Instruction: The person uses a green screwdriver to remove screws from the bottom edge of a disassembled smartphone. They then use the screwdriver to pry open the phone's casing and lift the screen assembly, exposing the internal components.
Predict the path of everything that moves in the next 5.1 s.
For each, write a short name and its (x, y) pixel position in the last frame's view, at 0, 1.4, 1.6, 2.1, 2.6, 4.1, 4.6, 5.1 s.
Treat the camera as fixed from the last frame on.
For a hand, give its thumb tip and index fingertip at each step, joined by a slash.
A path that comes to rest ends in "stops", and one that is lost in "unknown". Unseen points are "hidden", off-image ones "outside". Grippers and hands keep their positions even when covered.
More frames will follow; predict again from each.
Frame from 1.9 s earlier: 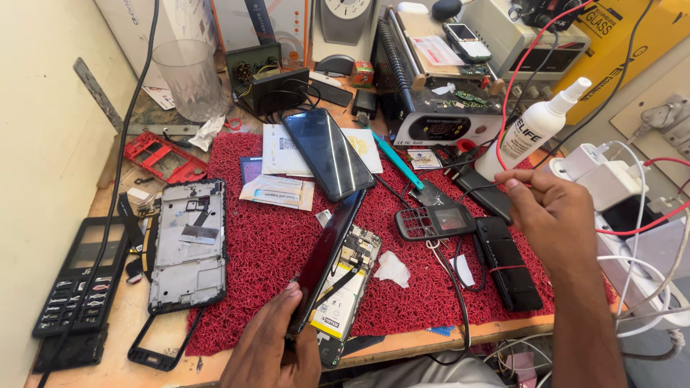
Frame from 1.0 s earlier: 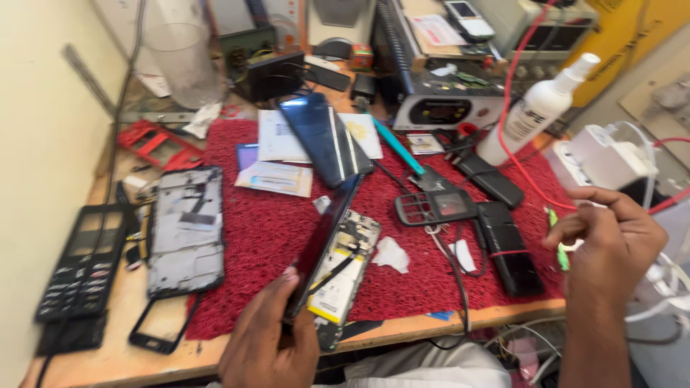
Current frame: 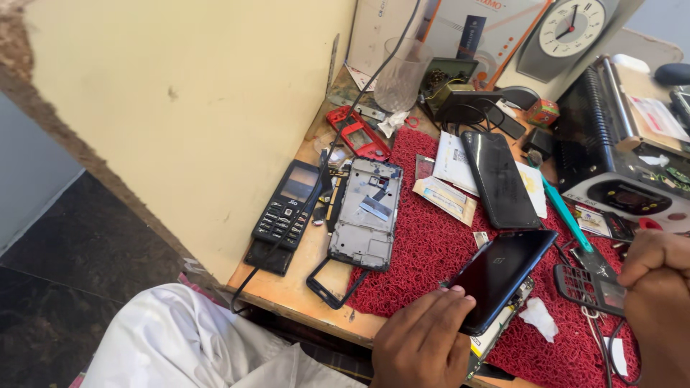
green screwdriver: outside outside outside (629, 310) (466, 166) (554, 370) (505, 352) outside
opened black smartphone with loose screen: (500, 286) (478, 290) (486, 291) (496, 277) (491, 274) (491, 299) (488, 290) (486, 312)
left hand: (454, 322)/(464, 296) (432, 307)/(437, 282) (432, 313)/(443, 288) (460, 316)/(466, 287) (468, 323)/(468, 290) (438, 317)/(445, 292) (431, 306)/(434, 289) (434, 313)/(442, 292)
right hand: (625, 270)/(630, 283) outside outside (624, 237)/(619, 212) (488, 140)/(473, 138) (481, 352)/(482, 344) (444, 331)/(442, 327) (533, 375)/(534, 354)

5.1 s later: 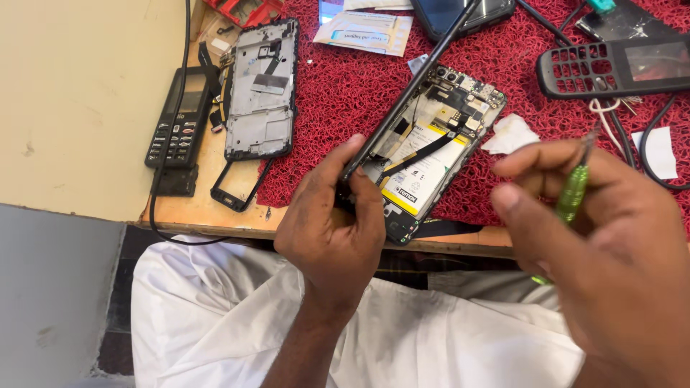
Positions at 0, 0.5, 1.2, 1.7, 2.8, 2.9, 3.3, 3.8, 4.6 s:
green screwdriver: (570, 199) (436, 227) (455, 213) (453, 193) (426, 186) (428, 186) (509, 293) (465, 300) (501, 222)
opened black smartphone with loose screen: (420, 145) (426, 139) (426, 142) (426, 141) (425, 123) (425, 121) (424, 143) (425, 142) (418, 117)
left hand: (355, 169)/(348, 139) (363, 174)/(351, 141) (360, 168)/(348, 139) (363, 168)/(353, 141) (361, 186)/(326, 167) (364, 185)/(325, 166) (359, 174)/(343, 157) (361, 173)/(345, 154) (360, 168)/(338, 133)
right hand: (503, 204)/(506, 177) (419, 243)/(423, 222) (431, 215)/(438, 206) (427, 200)/(430, 191) (367, 187)/(396, 197) (382, 192)/(404, 193) (484, 307)/(465, 307) (422, 273)/(421, 275) (441, 185)/(442, 207)

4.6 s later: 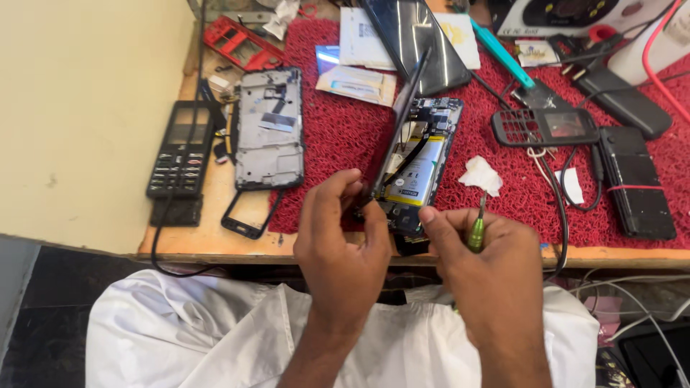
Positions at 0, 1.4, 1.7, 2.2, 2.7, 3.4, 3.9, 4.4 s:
green screwdriver: (475, 239) (398, 158) (394, 161) (469, 183) (475, 212) (467, 209) (467, 211) (462, 209)
opened black smartphone with loose screen: (412, 160) (359, 138) (356, 144) (357, 149) (379, 129) (389, 134) stops
left hand: (367, 199)/(353, 171) (419, 54)/(388, 62) (421, 81)/(368, 99) (379, 67)/(351, 83) (342, 74)/(340, 105) (352, 84)/(340, 107) (354, 84)/(336, 125) (357, 67)/(337, 115)
right hand: (428, 212)/(427, 230) (362, 164)/(393, 183) (359, 168)/(393, 187) (426, 185)/(456, 192) (452, 215)/(453, 199) (444, 205)/(446, 191) (444, 207)/(444, 190) (439, 202)/(440, 185)

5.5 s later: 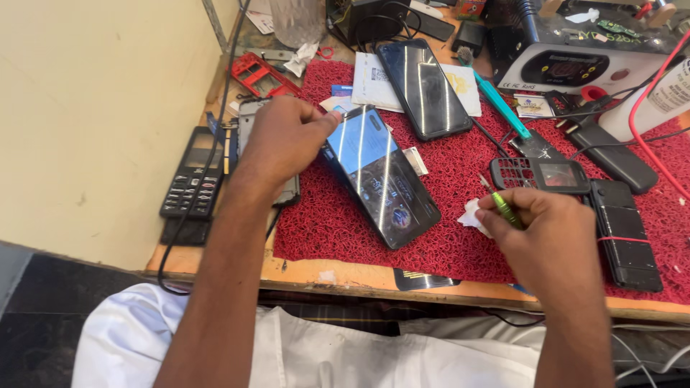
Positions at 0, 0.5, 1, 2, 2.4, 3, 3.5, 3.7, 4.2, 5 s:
green screwdriver: (507, 211) (515, 211) (443, 226) (447, 200) (459, 197) (463, 194) (471, 194) (470, 196) (467, 195) (658, 225)
opened black smartphone with loose screen: (379, 176) (376, 183) (371, 193) (380, 187) (384, 188) (375, 198) (379, 199) (378, 198) (373, 193) (387, 191)
left hand: (339, 117)/(325, 139) (329, 131)/(310, 153) (325, 153)/(304, 173) (326, 148)/(319, 168) (372, 255)/(349, 227) (416, 278)/(397, 249) (401, 276)/(384, 250) (409, 278)/(389, 243) (427, 279)/(417, 239) (431, 275)/(420, 241)
right hand: (482, 214)/(484, 204) (493, 219)/(492, 200) (391, 273)/(421, 167) (400, 251)/(428, 174) (424, 238)/(426, 188) (430, 233)/(426, 195) (438, 232)/(435, 193) (436, 231)/(431, 196) (424, 232)/(427, 190) (662, 207)/(635, 200)

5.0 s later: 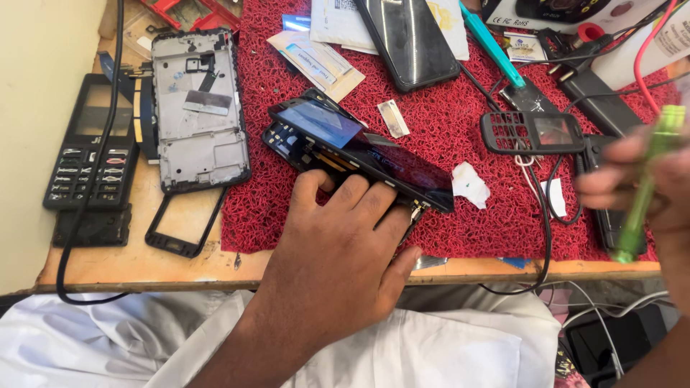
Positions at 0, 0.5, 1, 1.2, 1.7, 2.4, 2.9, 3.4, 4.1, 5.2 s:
green screwdriver: (647, 181) (590, 235) (541, 197) (519, 202) (524, 208) (500, 199) (490, 208) (652, 237) (507, 179) (494, 229)
left hand: (416, 255)/(402, 215) (414, 251)/(405, 221) (416, 244)/(409, 220) (416, 242)/(410, 218) (409, 235)/(407, 224) (403, 232)/(406, 224) (409, 243)/(406, 236) (404, 236)/(404, 233) (396, 242)/(400, 237) (397, 251)/(402, 237)
right hand: (656, 162)/(623, 154) (576, 242)/(562, 224) (486, 224)/(526, 162) (478, 218)/(545, 143) (483, 220)/(560, 148) (470, 210)/(534, 140) (463, 214)/(517, 149) (669, 206)/(658, 210) (488, 198)/(489, 177) (447, 229)/(442, 216)

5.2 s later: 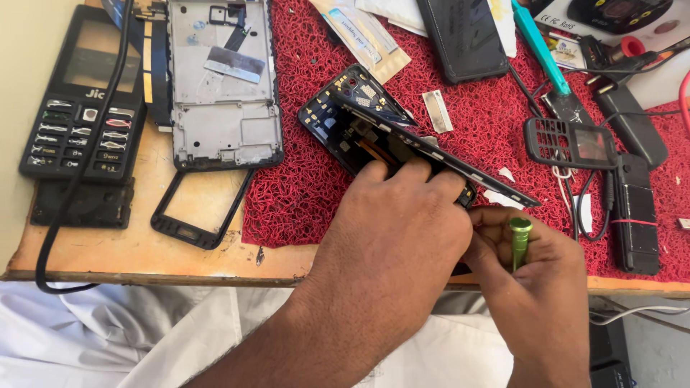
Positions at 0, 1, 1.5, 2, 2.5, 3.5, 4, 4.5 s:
green screwdriver: (519, 242) (533, 264) (505, 268) (525, 281) (505, 280) (499, 253) (466, 240) (452, 250)
right hand: (468, 237)/(464, 222) (498, 266)/(493, 249) (481, 263)/(478, 230) (481, 271)/(473, 230) (471, 277)/(465, 234) (459, 256)/(468, 240) (455, 261)/(466, 262) (439, 261)/(454, 244)

